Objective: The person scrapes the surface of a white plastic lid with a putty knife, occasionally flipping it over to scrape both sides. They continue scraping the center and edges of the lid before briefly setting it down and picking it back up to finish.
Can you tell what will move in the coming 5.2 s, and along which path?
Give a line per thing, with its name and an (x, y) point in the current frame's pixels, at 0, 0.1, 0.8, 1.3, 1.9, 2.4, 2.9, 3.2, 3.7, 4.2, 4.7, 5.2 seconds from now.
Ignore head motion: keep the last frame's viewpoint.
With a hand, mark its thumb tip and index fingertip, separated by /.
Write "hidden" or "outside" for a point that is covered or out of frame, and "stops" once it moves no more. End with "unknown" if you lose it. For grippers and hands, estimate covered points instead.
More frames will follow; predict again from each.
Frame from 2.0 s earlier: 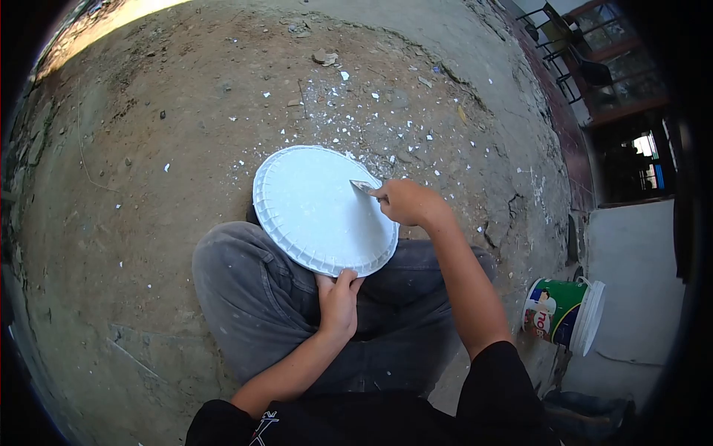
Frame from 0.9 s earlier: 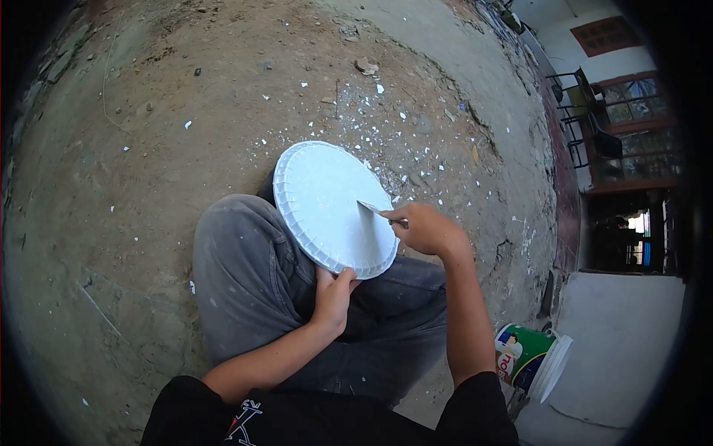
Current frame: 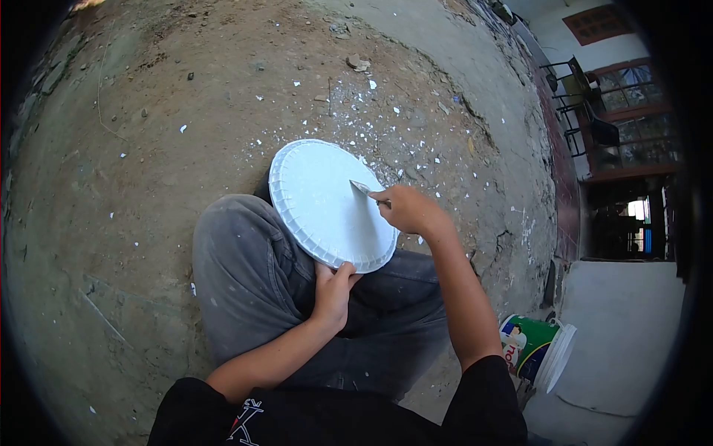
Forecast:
green-handled putty knife: (373, 194) (377, 206) (383, 206) (377, 217) (371, 219) (367, 214) (368, 214) (384, 246) (396, 261) (395, 250) (387, 238) (394, 251)
right hand: (389, 210)/(374, 197) (394, 217)/(378, 207) (395, 217)/(384, 206) (395, 238)/(379, 215) (390, 240)/(370, 215) (384, 236)/(363, 212) (388, 238)/(367, 216) (412, 271)/(387, 250) (421, 287)/(399, 262) (420, 276)/(400, 252) (406, 262)/(388, 236) (416, 273)/(392, 249)

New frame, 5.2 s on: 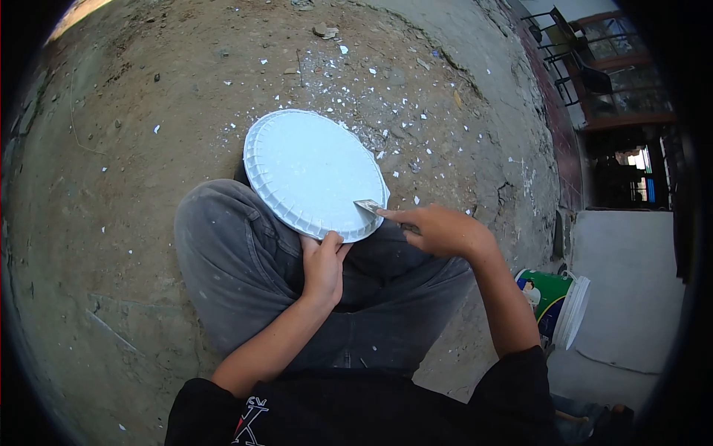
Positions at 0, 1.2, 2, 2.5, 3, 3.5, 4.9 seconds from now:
green-handled putty knife: (383, 213) (356, 194) (336, 201) (310, 199) (298, 183) (304, 183) (297, 170)
left hand: (340, 236)/(316, 208) (339, 235)/(317, 209) (334, 231)/(317, 208) (335, 225)/(312, 205) (334, 218)/(311, 206) (334, 222)/(311, 208) (337, 231)/(311, 208)
right hand: (410, 235)/(381, 211) (383, 217)/(356, 191) (366, 221)/(335, 201) (341, 227)/(311, 201) (328, 203)/(294, 179) (336, 203)/(308, 183) (329, 183)/(304, 170)

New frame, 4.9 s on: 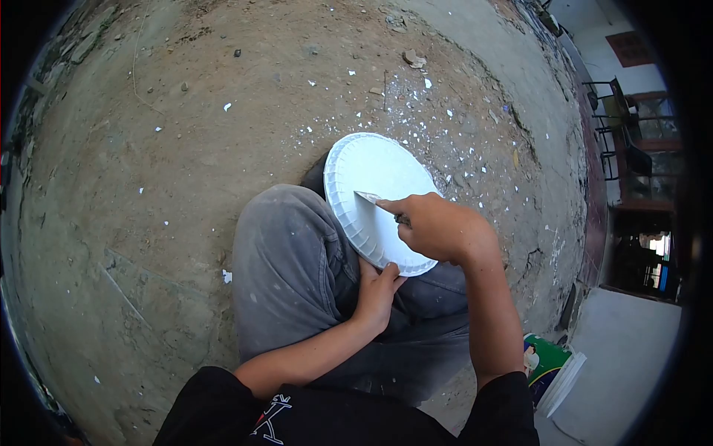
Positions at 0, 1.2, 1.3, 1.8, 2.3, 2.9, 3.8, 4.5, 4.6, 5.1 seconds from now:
round white plastic lid: (384, 203) (380, 141) (379, 92) (397, 68) (415, 39) (386, 57) (407, 111) (413, 143) (414, 143) (398, 140)
green-handled putty knife: (381, 203) (529, 228) (542, 236) (512, 197) (513, 200) (507, 203) (508, 191) (506, 189) (504, 187) (473, 203)
left hand: (396, 268)/(374, 238) (383, 237)/(346, 189) (379, 198)/(327, 137) (373, 96)/(359, 67) (366, 87)/(353, 72) (345, 100)/(334, 85) (351, 79)/(353, 71) (385, 91)/(384, 87) (387, 92)/(384, 86) (372, 87)/(363, 82)
right hand: (411, 226)/(386, 204) (524, 239)/(534, 215) (537, 245)/(548, 222) (508, 206)/(513, 188) (509, 206)/(516, 187) (501, 210)/(509, 190) (496, 214)/(514, 194) (500, 210)/(512, 197) (499, 212)/(508, 198) (479, 216)/(473, 206)

